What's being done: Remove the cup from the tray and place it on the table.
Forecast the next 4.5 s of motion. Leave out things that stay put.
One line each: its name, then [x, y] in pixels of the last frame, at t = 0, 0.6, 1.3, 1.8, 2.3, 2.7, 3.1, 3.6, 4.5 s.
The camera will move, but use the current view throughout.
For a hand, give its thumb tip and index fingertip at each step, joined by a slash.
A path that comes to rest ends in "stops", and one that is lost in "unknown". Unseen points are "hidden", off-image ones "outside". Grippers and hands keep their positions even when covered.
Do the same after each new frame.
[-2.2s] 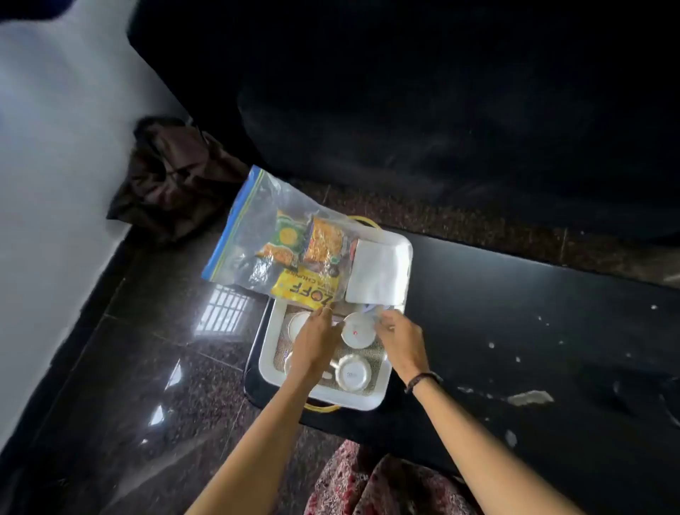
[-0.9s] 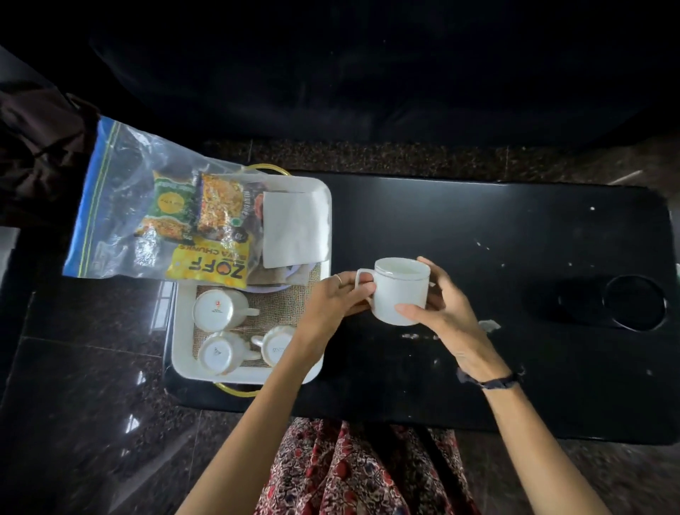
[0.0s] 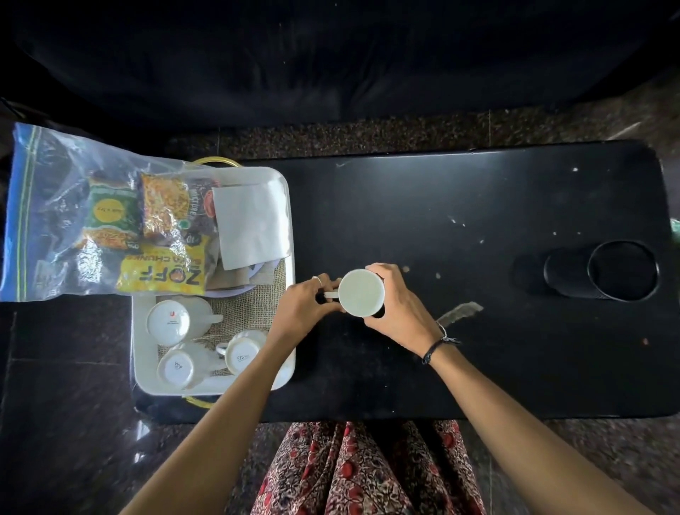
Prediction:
tall white mug: [178, 321] [178, 321] [192, 311] [199, 315] [259, 297] [395, 294] [462, 291] [454, 286] [455, 283]
left hand: [344, 306]/[329, 299] [323, 306]/[326, 273] [188, 302]/[156, 294] [170, 292]/[163, 307] [243, 285]/[223, 282] [404, 320]/[381, 254] [483, 318]/[463, 269] [469, 309]/[450, 266] [431, 308]/[440, 286]
right hand: [363, 316]/[368, 269] [378, 313]/[379, 257] [209, 298]/[220, 294] [211, 316]/[204, 322] [282, 300]/[269, 295] [436, 288]/[425, 279] [503, 291]/[495, 285] [493, 288]/[486, 282] [463, 296]/[455, 289]

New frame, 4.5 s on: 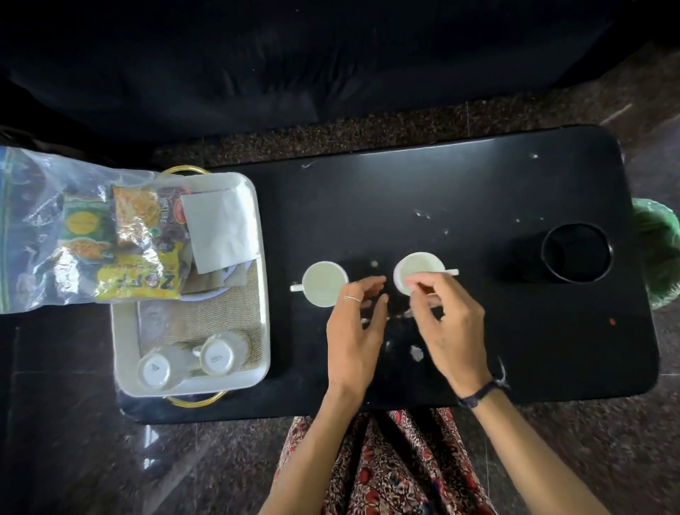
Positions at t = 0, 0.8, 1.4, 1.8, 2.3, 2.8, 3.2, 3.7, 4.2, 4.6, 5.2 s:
patterned white teacup: [223, 353] [229, 353] [229, 350] [294, 334] [329, 348] stops
patterned white teacup: [165, 367] [165, 367] [165, 367] [165, 367] [165, 367] [165, 367] [165, 367] [165, 367] [171, 363] [189, 347] [394, 345]
left hand: [386, 298]/[389, 276] [214, 321]/[210, 327] [213, 317]/[218, 323] [283, 338]/[283, 318] [323, 369]/[319, 317] [317, 356]/[323, 321] [312, 364]/[316, 314] [216, 338]/[224, 324] [166, 339]/[164, 356] [190, 340]/[175, 328] [404, 374]/[390, 319]
right hand: [414, 285]/[407, 278] [216, 324]/[243, 339] [221, 322]/[244, 330] [290, 348]/[315, 314] [326, 374]/[334, 322] [327, 366]/[335, 322] [341, 367]/[335, 319] [229, 348]/[228, 351] [203, 354]/[209, 364] [220, 332]/[233, 316] [435, 339]/[426, 332]

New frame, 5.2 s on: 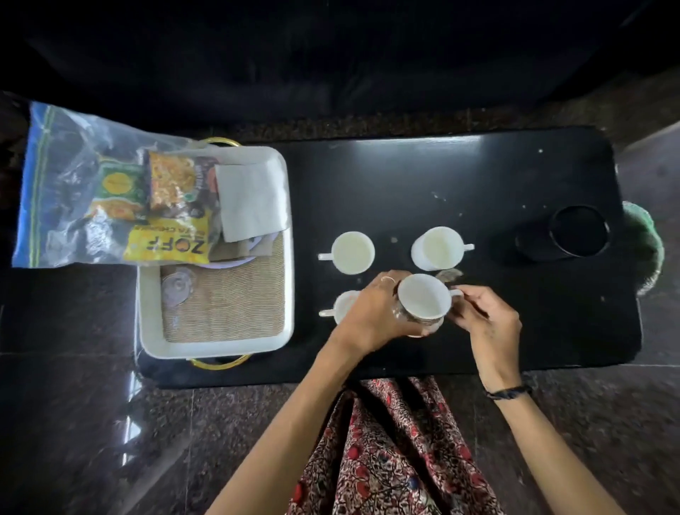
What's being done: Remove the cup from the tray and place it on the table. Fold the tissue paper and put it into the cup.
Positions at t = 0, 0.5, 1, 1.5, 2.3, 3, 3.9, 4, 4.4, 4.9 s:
patterned white teacup: [422, 302] [443, 312] [447, 309] [446, 310] [446, 309] [446, 309] [442, 314] [444, 314] [451, 316] [451, 316]
left hand: [432, 326]/[417, 280] [449, 328]/[434, 292] [450, 324]/[442, 286] [420, 325]/[425, 285] [418, 252]/[415, 241] [430, 285]/[415, 278] [436, 308]/[426, 292] [434, 305]/[423, 292] [382, 271]/[392, 263] [233, 219]/[227, 207]
right hand: [456, 299]/[451, 290] [471, 307]/[465, 300] [473, 303]/[468, 299] [487, 297]/[469, 283] [454, 250]/[453, 241] [483, 277]/[479, 271] [456, 306]/[458, 292] [461, 301]/[462, 289] [391, 268]/[384, 261] [281, 204]/[289, 195]

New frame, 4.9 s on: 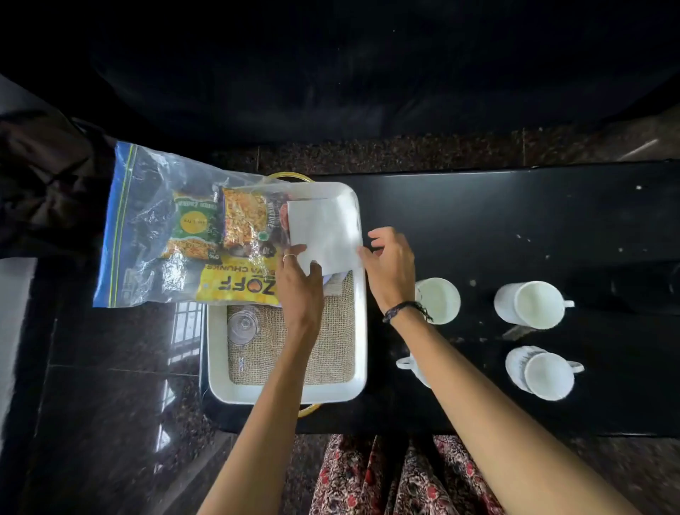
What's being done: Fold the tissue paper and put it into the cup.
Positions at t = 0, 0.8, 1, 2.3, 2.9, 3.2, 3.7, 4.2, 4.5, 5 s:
white tissue paper: [323, 234] [331, 232] [335, 234] [479, 269] [465, 273] [458, 263] [452, 288] [474, 296] [480, 299] [548, 286]
left hand: [312, 262]/[304, 247] [320, 253]/[311, 231] [317, 247]/[317, 236] [477, 283]/[499, 281] [471, 283]/[486, 279] [470, 266]/[503, 278] [450, 278]/[470, 261] [476, 286]/[491, 265] [494, 285]/[492, 277] [537, 290]/[521, 231]
right hand: [362, 247]/[369, 237] [366, 239]/[366, 238] [359, 237]/[363, 237] [491, 269]/[511, 259] [501, 272]/[496, 259] [481, 287]/[467, 270] [485, 294]/[466, 283] [504, 293]/[496, 285] [496, 304]/[501, 289] [555, 297]/[553, 262]

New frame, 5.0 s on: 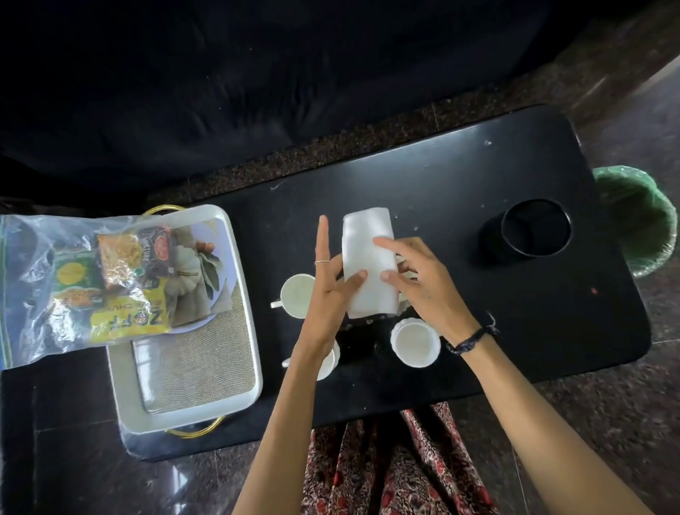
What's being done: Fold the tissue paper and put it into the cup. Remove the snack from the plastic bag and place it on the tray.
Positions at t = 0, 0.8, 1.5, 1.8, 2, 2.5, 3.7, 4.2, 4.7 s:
white tissue paper: [370, 261] [552, 187] [533, 226] stops
clear zip bag with blue seal: [80, 287] [80, 287] [80, 287] [80, 287] [80, 287] [80, 287] [124, 272] [167, 246] [242, 199]
green snack packet: [74, 279] [74, 279] [74, 279] [74, 279] [74, 279] [74, 279] [74, 279] [112, 266] [183, 227]
yellow Zoff snack packet: [130, 315] [130, 315] [130, 315] [130, 315] [130, 315] [130, 315] [130, 315] [109, 335] [174, 292]
left hand: [364, 267]/[328, 217] [513, 217]/[560, 157] [519, 217]/[519, 187] [519, 229]/[516, 192] [510, 221]/[518, 193] [305, 252]/[309, 234] [88, 308]/[114, 326] [90, 301]/[121, 301] [149, 292]/[183, 269]
right hand: [382, 269]/[371, 237] [557, 225]/[594, 172] [548, 232]/[564, 198] [543, 232]/[572, 186] [538, 232]/[553, 191] [319, 252]/[309, 219] [108, 239]/[107, 230] [123, 259]/[131, 229] [219, 186]/[201, 192]

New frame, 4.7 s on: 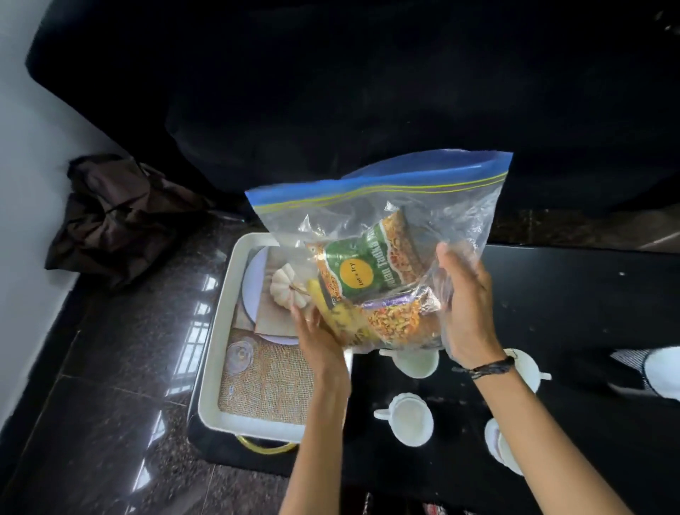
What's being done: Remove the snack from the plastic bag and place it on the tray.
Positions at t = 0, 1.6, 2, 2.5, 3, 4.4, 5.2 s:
clear zip bag with blue seal: [382, 246] [358, 309] [359, 348] [332, 356] [338, 361] [371, 356] [357, 378]
green snack packet: [367, 263] [336, 302] [330, 334] [366, 279] [281, 273] [265, 275] [265, 275]
yellow Zoff snack packet: [338, 316] [287, 308] [279, 313] [261, 332] [273, 335] [298, 332] [295, 339]
left hand: [298, 303]/[324, 291] [296, 335]/[318, 334] [280, 368]/[296, 357] [260, 370]/[267, 369] [267, 365]/[268, 364] [287, 372]/[304, 367] [277, 384]/[302, 376]
right hand: [433, 247]/[426, 250] [413, 280]/[390, 279] [356, 319]/[349, 331] [360, 284]/[383, 250] [270, 261]/[296, 250] [404, 311]/[387, 309] [346, 336]/[326, 346]

